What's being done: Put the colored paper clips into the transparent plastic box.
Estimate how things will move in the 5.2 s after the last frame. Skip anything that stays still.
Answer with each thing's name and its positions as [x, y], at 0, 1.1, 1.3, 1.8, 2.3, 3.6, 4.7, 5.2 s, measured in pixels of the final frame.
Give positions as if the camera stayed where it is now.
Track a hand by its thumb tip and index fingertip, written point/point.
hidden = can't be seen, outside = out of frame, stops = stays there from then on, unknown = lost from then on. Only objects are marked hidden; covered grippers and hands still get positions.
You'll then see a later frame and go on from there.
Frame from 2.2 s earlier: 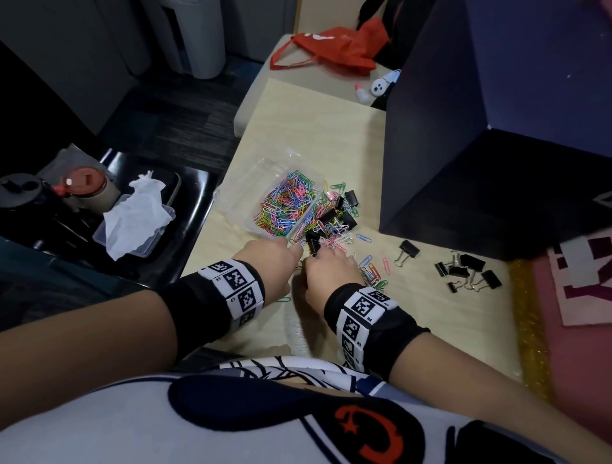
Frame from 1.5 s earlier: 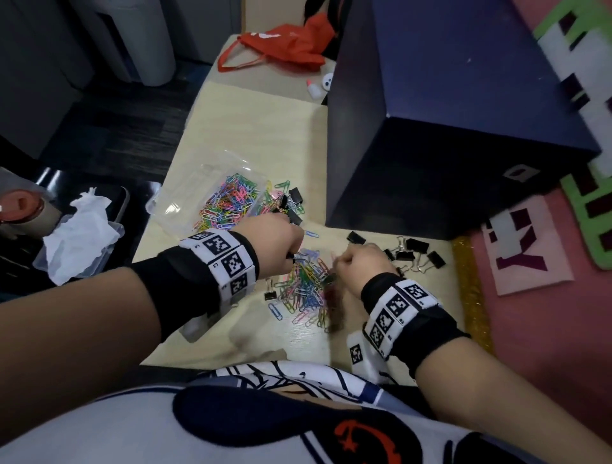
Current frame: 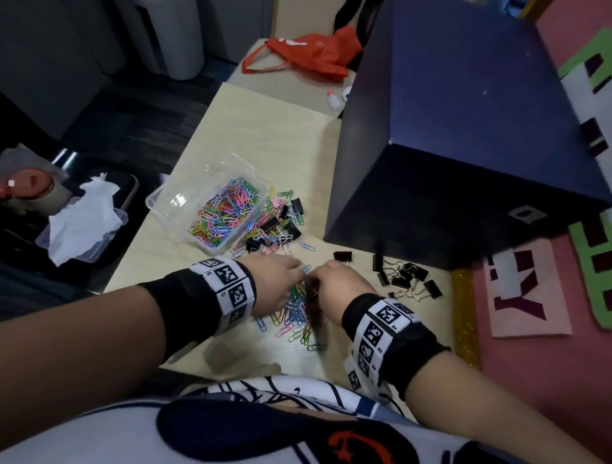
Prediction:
bunch of colored paper clips: [297, 308] [297, 308] [297, 308] [297, 308] [297, 308] [297, 308] [282, 300] [284, 287]
small black binder clip: hidden [245, 310] [255, 297] [291, 287] [327, 277] stops
left hand: [289, 292]/[306, 270] [219, 294]/[220, 289] [226, 291]/[229, 289] [242, 270]/[265, 263] [242, 272]/[261, 258] [211, 241]/[224, 228] [272, 305]/[281, 280] [283, 281]/[278, 270]
right hand: [326, 289]/[309, 276] [259, 303]/[249, 293] [261, 295]/[259, 284] [315, 289]/[304, 261] [280, 282]/[272, 251] [306, 299]/[284, 267] [289, 315]/[299, 282] [313, 292]/[309, 275]

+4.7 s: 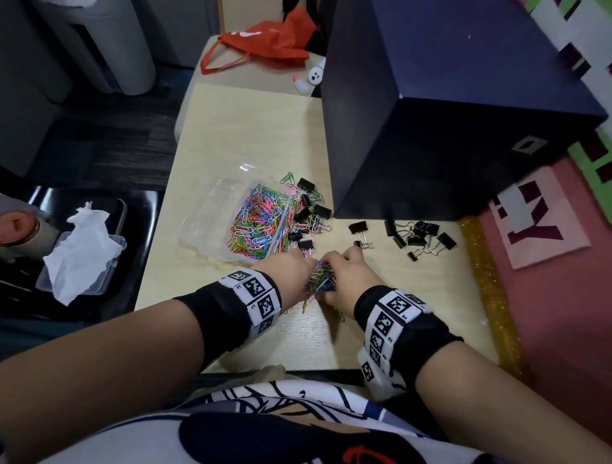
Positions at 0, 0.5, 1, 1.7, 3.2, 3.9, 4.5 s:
bunch of colored paper clips: [320, 277] [318, 264] [269, 212] [260, 212] stops
small bunch of colored paper clips: hidden [296, 280] [296, 280] [304, 268] [305, 238] [304, 275] [310, 279]
left hand: [304, 288]/[306, 263] [310, 263]/[302, 254] [261, 225]/[249, 211] [285, 283]/[293, 267] [293, 241]/[288, 238] [283, 262]/[289, 263] [281, 278]/[291, 270]
right hand: [322, 294]/[323, 261] [340, 267]/[331, 253] [292, 218]/[290, 204] [340, 264]/[318, 246] [317, 235]/[315, 229] [329, 259]/[324, 252] [318, 302]/[323, 267]

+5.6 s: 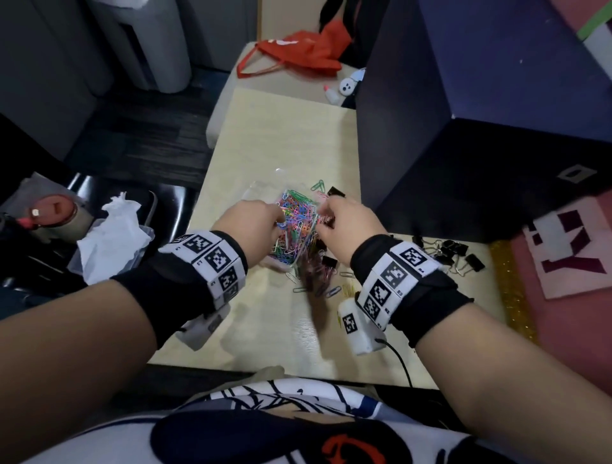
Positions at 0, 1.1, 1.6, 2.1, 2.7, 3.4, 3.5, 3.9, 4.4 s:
black binder clip: [329, 261] [414, 248] hidden hidden hidden hidden hidden hidden hidden
small black binder clip: hidden hidden hidden [373, 237] [373, 237] [381, 239] [378, 238] [389, 238] [455, 242]
left hand: [280, 225]/[284, 216] [340, 302]/[359, 278] [337, 283]/[341, 270] [291, 245]/[301, 234] [316, 249]/[325, 237] [317, 242]/[322, 232] [313, 241]/[321, 230] [315, 247]/[313, 242] [384, 240]/[391, 224]
right hand: [320, 222]/[317, 212] [407, 249]/[416, 230] [363, 256]/[347, 239] [372, 249]/[356, 236] [390, 243]/[388, 228] [356, 257]/[344, 245] [345, 254]/[338, 241] [344, 259]/[343, 248] [395, 267]/[393, 256]

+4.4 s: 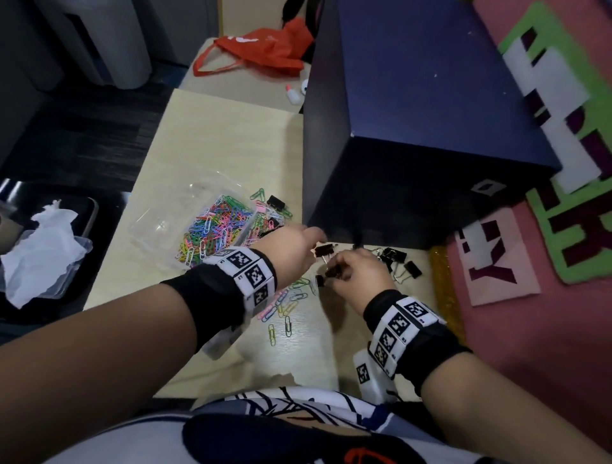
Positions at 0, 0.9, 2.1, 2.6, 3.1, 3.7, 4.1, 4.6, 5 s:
black binder clip: [272, 234] [272, 234] [319, 251] hidden hidden hidden hidden hidden hidden
small black binder clip: [334, 272] [314, 275] hidden hidden hidden hidden hidden hidden hidden
left hand: [314, 253]/[322, 236] [275, 299]/[299, 286] [248, 267]/[268, 253] [257, 264]/[268, 258] [256, 273]/[259, 260] [243, 280]/[249, 257] [240, 276]/[247, 256] [250, 276]/[249, 264] [317, 229]/[320, 224]
right hand: [328, 279]/[325, 268] [314, 278]/[313, 276] [329, 258]/[336, 247] [322, 266]/[313, 251] [302, 275]/[288, 263] [271, 250]/[269, 242] [265, 258]/[260, 243] [280, 265]/[289, 259] [375, 261]/[390, 248]

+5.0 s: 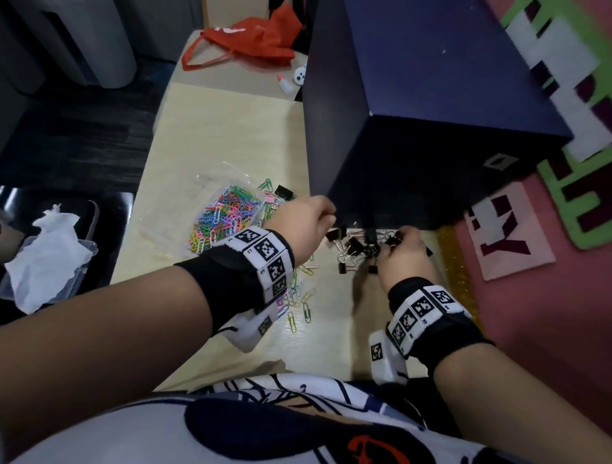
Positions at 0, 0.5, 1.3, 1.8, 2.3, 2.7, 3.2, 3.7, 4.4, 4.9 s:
transparent plastic box: [216, 214] [216, 214] [216, 214] [216, 214] [216, 214] [216, 214] [219, 203] [205, 194] [201, 200] [201, 200]
small black binder clip: [301, 219] [301, 219] [312, 240] [319, 253] [362, 249] hidden hidden hidden hidden hidden
left hand: [332, 214]/[333, 209] [247, 279]/[267, 269] [251, 275]/[257, 271] [261, 271]/[268, 268] [284, 259]/[283, 260] [321, 239]/[332, 230] [242, 236]/[252, 227] [206, 225]/[214, 221] [267, 244]/[274, 218] [283, 229]/[281, 200]
right hand: [388, 243]/[402, 230] [317, 252]/[310, 239] [308, 244]/[307, 235] [315, 252]/[318, 245] [364, 252]/[369, 235] [377, 260]/[381, 246] [315, 253]/[308, 247] [298, 225]/[282, 218] [297, 228]/[301, 229] [329, 244]/[319, 233]

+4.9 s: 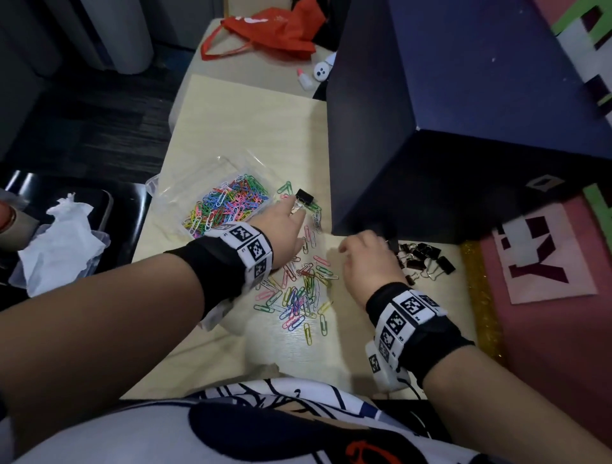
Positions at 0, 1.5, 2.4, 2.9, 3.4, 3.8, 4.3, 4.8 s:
transparent plastic box: [220, 201] [220, 201] [218, 198] [216, 195] [216, 200] [215, 199] [217, 200] [234, 193]
loose heap of colored paper clips: [296, 289] [296, 289] [296, 289] [283, 283] [283, 282] [277, 285] [262, 292] [287, 290]
large black binder clip: [304, 197] [354, 244] hidden hidden hidden hidden hidden hidden
left hand: [303, 237]/[302, 206] [249, 261]/[262, 244] [229, 250]/[242, 235] [215, 233]/[230, 222] [228, 264]/[240, 256] [231, 252]/[240, 242] [195, 243]/[199, 233] [232, 256]/[235, 246]
right hand: [351, 255]/[340, 242] [363, 240]/[358, 235] [297, 208]/[273, 179] [305, 251]/[271, 214] [290, 260]/[304, 233] [283, 269]/[278, 252] [256, 269]/[252, 260] [293, 265]/[285, 262]

